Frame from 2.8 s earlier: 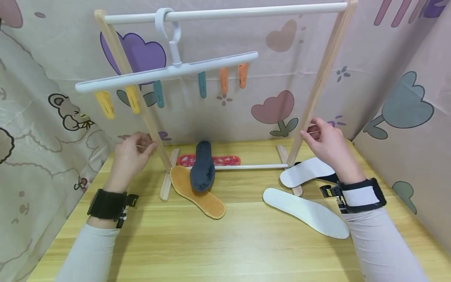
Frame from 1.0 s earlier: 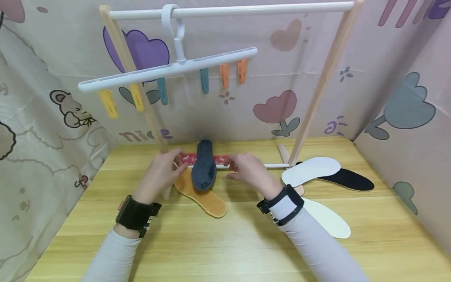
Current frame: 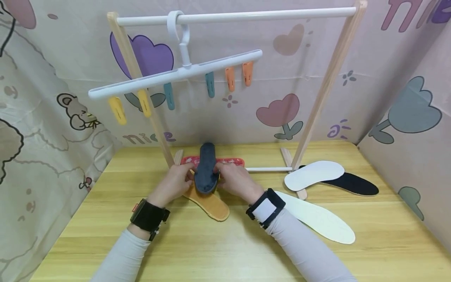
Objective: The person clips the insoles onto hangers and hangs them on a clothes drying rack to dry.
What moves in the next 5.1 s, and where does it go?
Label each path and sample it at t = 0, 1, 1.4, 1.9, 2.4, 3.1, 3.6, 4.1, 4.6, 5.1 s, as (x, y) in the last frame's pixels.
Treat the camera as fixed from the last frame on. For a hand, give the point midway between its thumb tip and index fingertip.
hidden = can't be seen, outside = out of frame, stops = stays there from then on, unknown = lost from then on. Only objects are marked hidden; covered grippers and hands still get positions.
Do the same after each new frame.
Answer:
dark gray plush insole: (206, 168) (208, 164) (209, 162) (210, 159) (213, 157) (211, 162) (206, 175) (205, 182) (206, 183) (209, 185)
left hand: (195, 180) (199, 180) (201, 178) (205, 176) (205, 170) (210, 169) (212, 167) (214, 169) (213, 169) (214, 173)
right hand: (217, 181) (218, 176) (220, 171) (222, 162) (226, 154) (225, 153) (220, 159) stops

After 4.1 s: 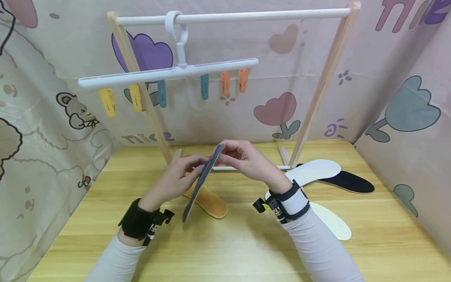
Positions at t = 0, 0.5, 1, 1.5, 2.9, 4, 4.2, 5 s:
dark gray plush insole: (203, 179) (204, 180) (207, 183) (213, 180) (208, 162) (171, 170) (160, 169) (136, 169)
left hand: (212, 167) (211, 166) (211, 171) (207, 171) (198, 159) (155, 159) (143, 159) (117, 159)
right hand: (218, 159) (220, 157) (220, 157) (223, 159) (228, 157) (186, 159) (172, 152) (127, 122)

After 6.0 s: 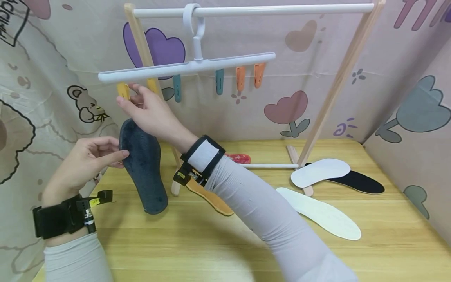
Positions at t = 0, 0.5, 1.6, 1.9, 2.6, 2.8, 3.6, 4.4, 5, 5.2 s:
dark gray plush insole: (144, 165) (143, 164) (142, 161) (142, 159) (141, 157) (142, 157) (143, 151) (162, 143) stops
left hand: (124, 154) (123, 153) (124, 150) (124, 147) (124, 145) (124, 145) (125, 144) (126, 144) (143, 147) (155, 150)
right hand: (122, 89) (119, 89) (122, 92) (123, 94) (123, 96) (123, 96) (132, 102) (147, 114) (161, 122) (168, 124)

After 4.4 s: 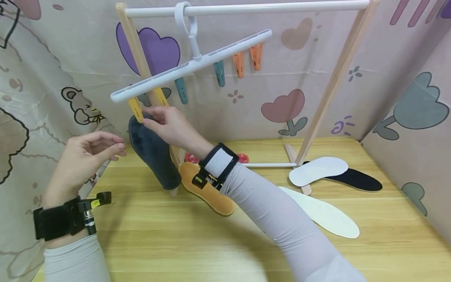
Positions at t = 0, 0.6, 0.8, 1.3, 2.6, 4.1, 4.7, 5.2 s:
left hand: (121, 145) (138, 148) (151, 151) (176, 160) (194, 183) (196, 191) (196, 192) (192, 191)
right hand: (142, 115) (156, 123) (164, 125) (184, 137) (206, 172) (206, 182) (208, 180) (206, 178)

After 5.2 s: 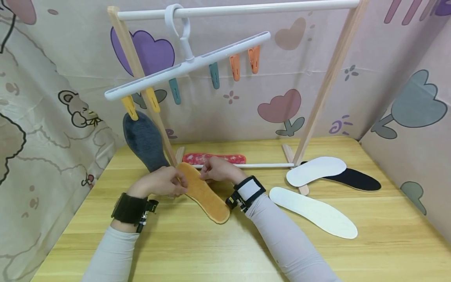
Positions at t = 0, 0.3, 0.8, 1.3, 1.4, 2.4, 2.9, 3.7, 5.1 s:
orange insole: (202, 193) (201, 190) (200, 188) (198, 181) (198, 180) (193, 171) (190, 166) (186, 163) (181, 163)
left hand: (188, 192) (186, 191) (184, 190) (182, 189) (182, 189) (181, 174) (179, 170) (177, 167) (173, 166)
right hand: (203, 179) (202, 178) (202, 175) (201, 170) (201, 170) (201, 163) (200, 160) (198, 159) (195, 159)

